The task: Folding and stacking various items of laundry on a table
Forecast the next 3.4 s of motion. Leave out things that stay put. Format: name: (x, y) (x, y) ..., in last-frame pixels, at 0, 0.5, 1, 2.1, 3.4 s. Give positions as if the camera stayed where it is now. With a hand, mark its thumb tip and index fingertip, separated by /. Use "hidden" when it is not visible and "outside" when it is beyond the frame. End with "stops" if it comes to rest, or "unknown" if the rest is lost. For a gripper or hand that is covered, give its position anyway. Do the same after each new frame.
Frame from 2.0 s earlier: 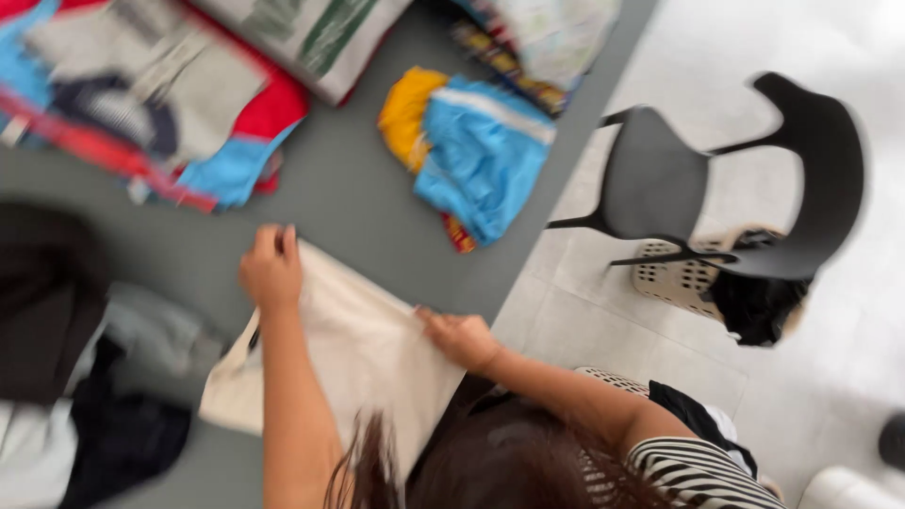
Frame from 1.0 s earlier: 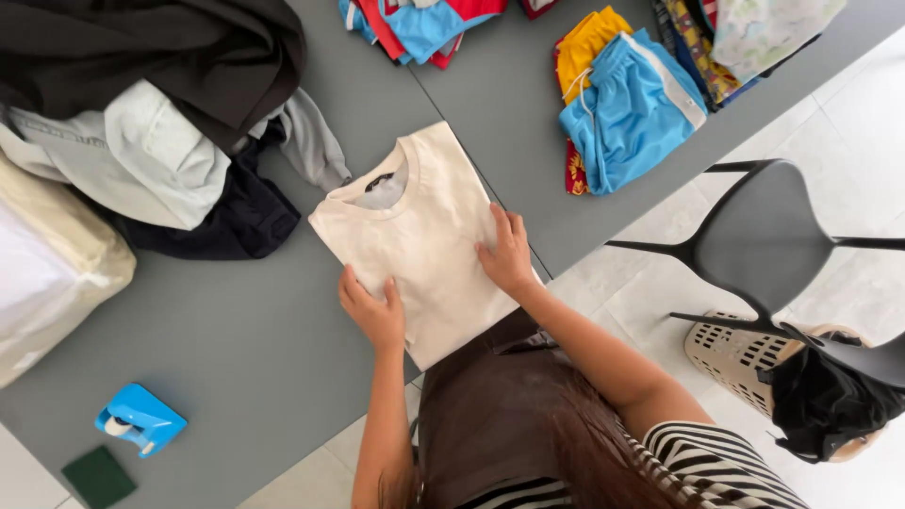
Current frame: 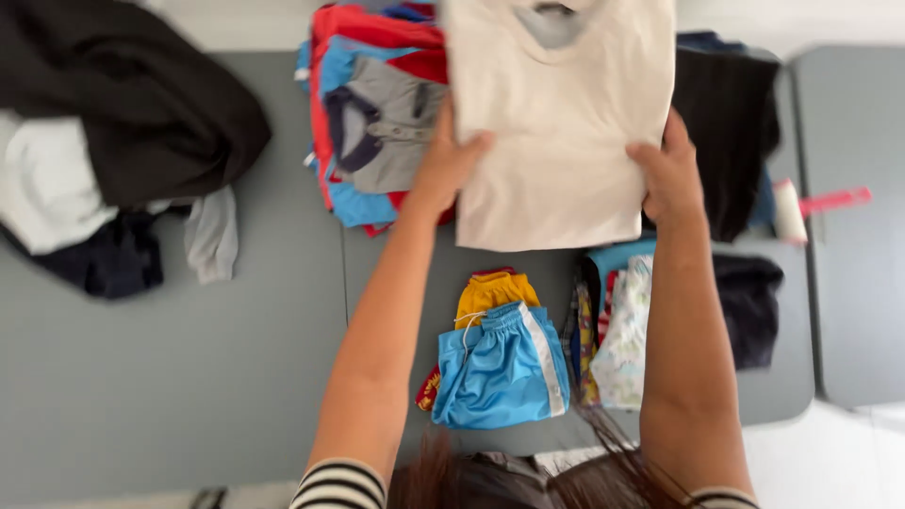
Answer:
cream sweatshirt: (559, 113) (542, 127) (511, 158) stops
dark brown trousers: (141, 99) (141, 99) (167, 187) (345, 389) outside
left hand: (493, 148)/(456, 98) (309, 203)/(308, 185) (223, 253)/(221, 262) (302, 336)/(278, 302) unknown
right hand: (632, 160)/(651, 113) (602, 180)/(613, 169) (583, 250)/(598, 228) (343, 480)/(374, 469) outside

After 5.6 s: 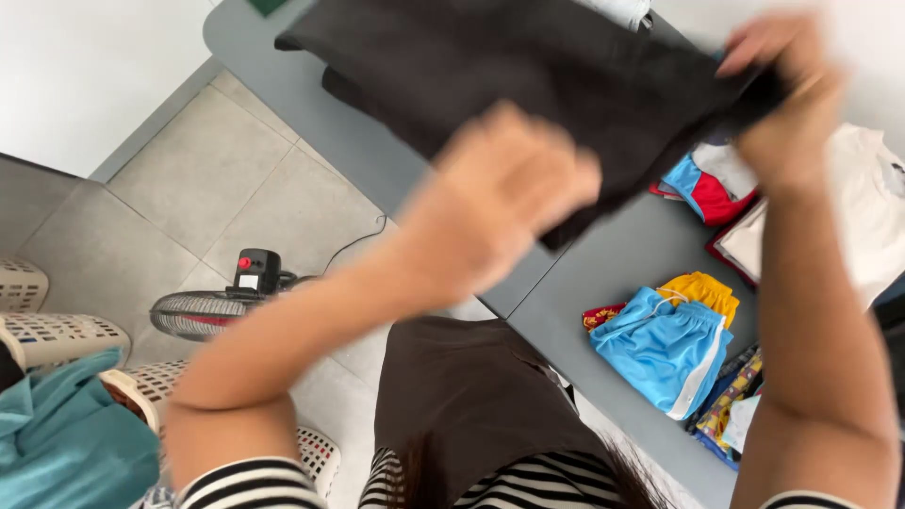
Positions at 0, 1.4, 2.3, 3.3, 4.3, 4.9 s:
dark brown trousers: (537, 92) (480, 184) (472, 161) (527, 104) (531, 176) (525, 188)
left hand: (527, 126)/(492, 140) (491, 253)/(492, 248) (344, 77)/(336, 71) (449, 71)/(445, 42) (472, 177)/(480, 152) (431, 229)/(443, 223)
right hand: (721, 93)/(719, 73) (576, 328)/(578, 306) (465, 154)/(486, 136) (504, 138)/(482, 121) (563, 221)/(601, 209) (533, 202)/(535, 179)

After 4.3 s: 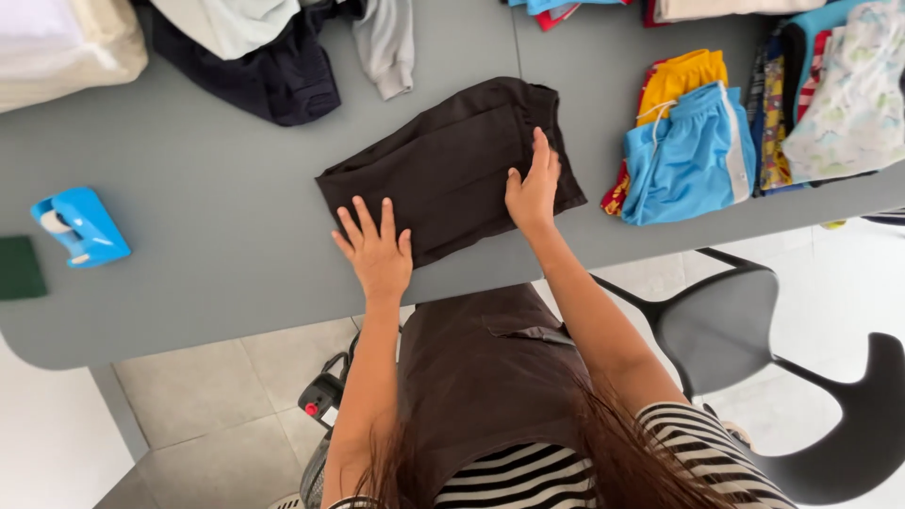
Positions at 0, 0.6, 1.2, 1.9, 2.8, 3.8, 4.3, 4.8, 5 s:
dark brown trousers: (450, 170) (456, 186) (464, 186) (459, 187) (462, 189) (458, 233) (453, 254) (449, 264) (449, 240)
left hand: (406, 229)/(385, 199) (428, 303)/(427, 282) (409, 258)/(390, 244) (420, 268)/(393, 241) (426, 189)/(407, 193) (402, 364)/(381, 329) (400, 353)/(397, 326) (385, 370)/(390, 366) (399, 311)/(395, 315)
right hand: (516, 173)/(538, 130) (478, 192)/(459, 175) (484, 247)/(511, 223) (475, 270)/(476, 268) (481, 222)/(476, 209) (514, 356)/(546, 290) (525, 365)/(518, 340) (519, 376)/(501, 384) (507, 330)/(510, 322)

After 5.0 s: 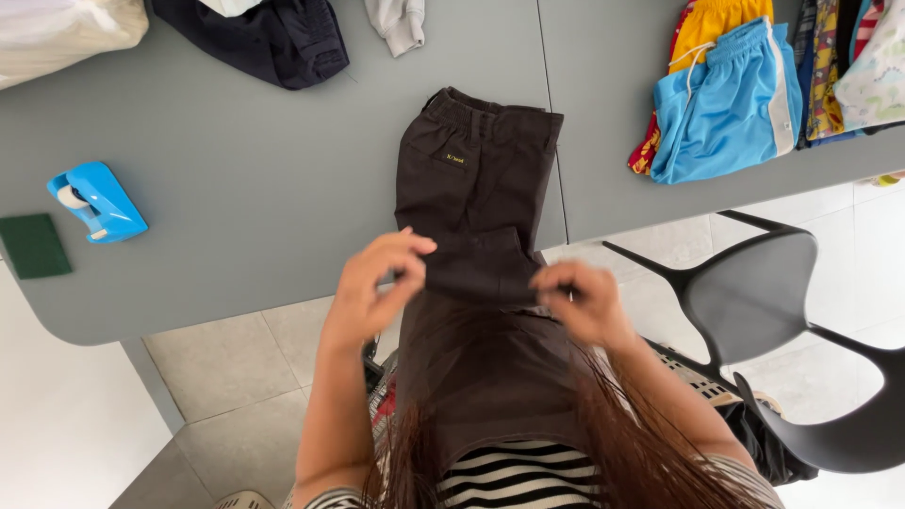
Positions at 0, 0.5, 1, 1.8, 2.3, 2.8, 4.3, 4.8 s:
dark brown trousers: (474, 198) (486, 175) (480, 174) (517, 163) (515, 161) (513, 156) (457, 120) (457, 120)
folded navy shorts: hidden hidden hidden outside outside outside (781, 78) (530, 172)
left hand: (425, 273)/(420, 277) (456, 145)/(441, 113) (468, 174)/(418, 142) (519, 161)/(455, 174) (517, 172)/(463, 184) (514, 164)/(455, 170) (637, 220)/(633, 196) (496, 182)/(446, 166)
right hand: (537, 293)/(539, 284) (536, 148)/(550, 120) (494, 193)/(498, 153) outside outside outside (856, 85)/(838, 86) (543, 235)/(542, 213)

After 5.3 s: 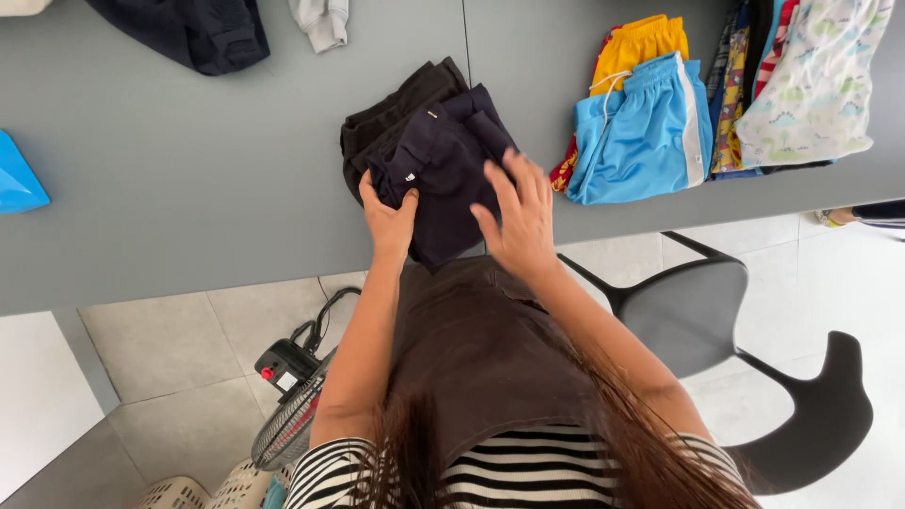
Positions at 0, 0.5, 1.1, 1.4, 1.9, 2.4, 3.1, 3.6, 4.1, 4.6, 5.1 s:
dark brown trousers: (389, 116) (389, 116) (447, 148) (729, 62) outside (886, 36) stops
folded navy shorts: (445, 177) (436, 183) (480, 215) (740, 167) outside outside outside stops
light blue jeans: hidden hidden outside outside outside outside outside outside (396, 37) (519, 121) (547, 124)
black patterned shorts: hidden hidden hidden hidden hidden hidden hidden hidden hidden (425, 46) (458, 112)
left hand: (415, 192)/(374, 169) (414, 208)/(342, 191) (461, 226)/(430, 191) (747, 185)/(701, 127) outside (853, 145)/(871, 122) outside outside (530, 304)/(543, 287) (469, 67)/(416, 55) (556, 190)/(573, 179)
right hand: (472, 206)/(487, 164) (472, 188)/(514, 130) (551, 220)/(543, 181) (843, 190)/(838, 150) outside outside (691, 239)/(716, 213) (627, 241)/(651, 206) (502, 161)/(498, 134) (526, 264)/(521, 250) (565, 213)/(611, 135)

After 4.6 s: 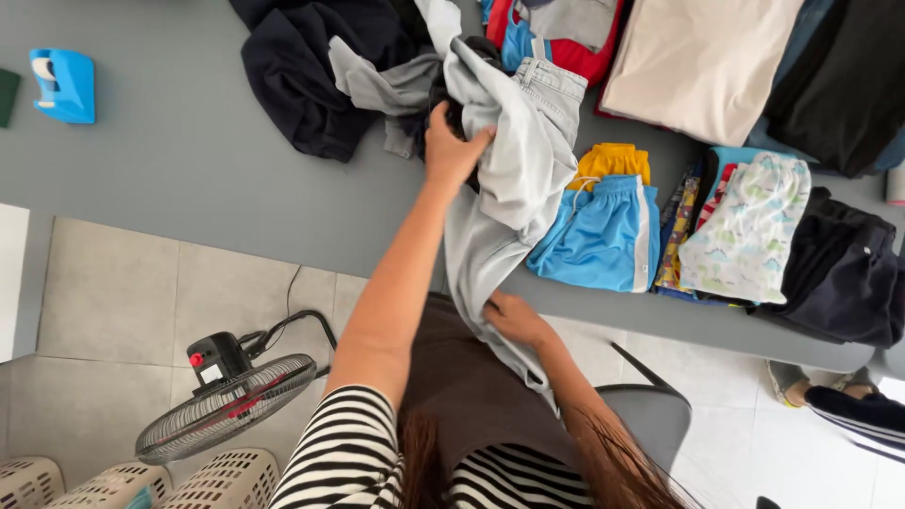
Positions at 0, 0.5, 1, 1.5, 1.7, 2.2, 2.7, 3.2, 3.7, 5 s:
light blue jeans: (512, 191) (533, 197) (560, 189) (402, 155) (381, 153) stops
black patterned shorts: (450, 99) (460, 156) (410, 190) (257, 270) (365, 233) (492, 251) (491, 251) (490, 250) (486, 253) (389, 171)
left hand: (479, 125)/(442, 107) (523, 248)/(539, 242) (354, 191)/(324, 166) (172, 314)/(214, 298) (342, 302)/(324, 280) (450, 278)/(454, 285) (469, 260)/(439, 240) (471, 264)/(461, 250) (495, 295)/(496, 289) (339, 218)/(359, 166)
right hand: (482, 314)/(482, 303) (524, 266)/(578, 213) (597, 219)/(618, 157) (350, 112)/(362, 5) (380, 215)/(380, 163) (568, 264)/(568, 244) (458, 287)/(486, 265) (462, 271)/(481, 265) (506, 279)/(510, 278) (475, 228)/(449, 193)

